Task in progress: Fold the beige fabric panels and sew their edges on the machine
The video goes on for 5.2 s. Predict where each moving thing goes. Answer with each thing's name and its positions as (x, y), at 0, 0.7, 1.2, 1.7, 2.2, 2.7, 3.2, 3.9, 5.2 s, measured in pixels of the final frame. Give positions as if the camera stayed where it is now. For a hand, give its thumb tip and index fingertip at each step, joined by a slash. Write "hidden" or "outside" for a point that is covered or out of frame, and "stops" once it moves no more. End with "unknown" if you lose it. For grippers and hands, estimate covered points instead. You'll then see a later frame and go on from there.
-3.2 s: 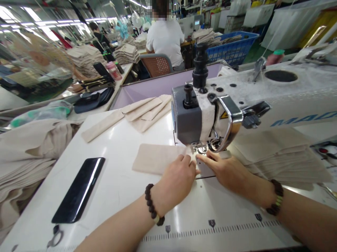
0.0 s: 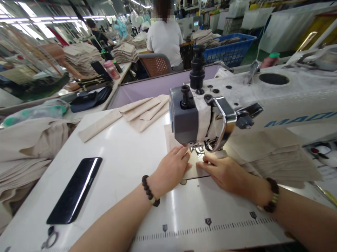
beige fabric panel: (182, 148) (181, 146) (179, 144) (178, 141) (170, 139) (168, 175) (167, 165) (162, 149) (156, 129)
beige fabric panel: (261, 143) (261, 143) (261, 143) (261, 143) (261, 143) (261, 143) (261, 143) (261, 143) (245, 147)
left hand: (191, 164)/(190, 160) (189, 159)/(189, 156) (191, 167)/(193, 164) (190, 157)/(190, 157) (191, 163)/(189, 160) (198, 185)/(201, 183) (192, 176)/(196, 174) (187, 157)/(190, 153) (182, 159)/(187, 156)
right hand: (208, 167)/(201, 169) (209, 165)/(197, 163) (209, 164)/(197, 162) (209, 162)/(196, 158) (209, 163)/(198, 161) (210, 174)/(204, 178) (208, 170)/(201, 172) (209, 162)/(197, 158) (244, 155)/(247, 157)

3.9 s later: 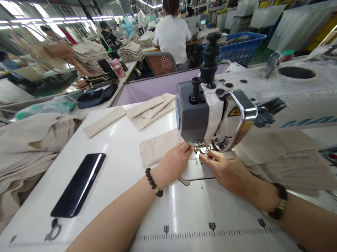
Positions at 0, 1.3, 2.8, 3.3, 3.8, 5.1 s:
beige fabric panel: (166, 147) (161, 125) stops
beige fabric panel: (273, 144) (256, 150) (199, 228) (197, 227) (181, 210) (179, 187)
left hand: (191, 156)/(195, 153) (186, 159)/(192, 155) (161, 235)/(171, 238) (159, 231)/(174, 229) (150, 222)/(162, 217) (149, 187)/(153, 179)
right hand: (214, 163)/(201, 158) (253, 158)/(256, 160) unknown

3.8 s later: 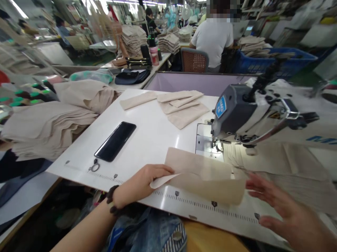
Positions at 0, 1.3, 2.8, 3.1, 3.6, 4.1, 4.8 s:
beige fabric panel: (200, 176) (195, 167) (194, 166) (195, 165) (192, 166) (196, 162) (207, 144)
left hand: (170, 180)/(178, 181) (168, 160)/(171, 155) (170, 157)/(177, 153) (187, 168)/(188, 157) (186, 171)/(184, 150) (195, 172)/(194, 159) (206, 154)/(210, 149)

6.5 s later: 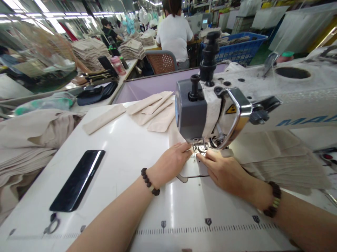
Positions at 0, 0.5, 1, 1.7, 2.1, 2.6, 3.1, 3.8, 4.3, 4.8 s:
beige fabric panel: (181, 141) (180, 138) (166, 145) (168, 168) (166, 161) (165, 147) (162, 145) (160, 191) (151, 162) (180, 167)
left hand: (192, 156)/(194, 156) (191, 154)/(193, 153) (193, 161)/(189, 161) (201, 182)/(196, 181) (195, 174)/(195, 174) (192, 159)/(195, 153) (188, 153)/(193, 147) (176, 220)/(192, 205) (135, 172)/(134, 141) (189, 187)/(191, 178)
right hand: (209, 164)/(197, 156) (210, 164)/(198, 156) (210, 164)/(197, 155) (211, 168)/(202, 170) (210, 171)/(200, 170) (210, 164)/(199, 157) (211, 165)/(199, 160) (209, 175)/(195, 172) (216, 169)/(202, 165) (210, 177)/(201, 176)

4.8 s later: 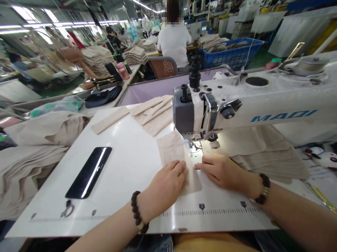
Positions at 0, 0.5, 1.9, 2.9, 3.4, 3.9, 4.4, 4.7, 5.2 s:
beige fabric panel: (178, 161) (184, 147) (182, 142) (179, 139) (166, 163) (167, 160) (165, 147) (163, 143) (162, 141)
left hand: (186, 178)/(187, 171) (190, 159)/(189, 157) (190, 158)/(192, 159) (189, 151)/(189, 153) (197, 174)/(192, 173) (193, 170)/(192, 171) (189, 155)/(191, 155) (186, 149)/(190, 147) (181, 149)/(182, 148)
right hand: (204, 169)/(196, 169) (204, 162)/(197, 162) (204, 158)/(196, 156) (205, 158)/(196, 155) (204, 162)/(198, 166) (203, 167)/(201, 171) (203, 158)/(193, 152) stops

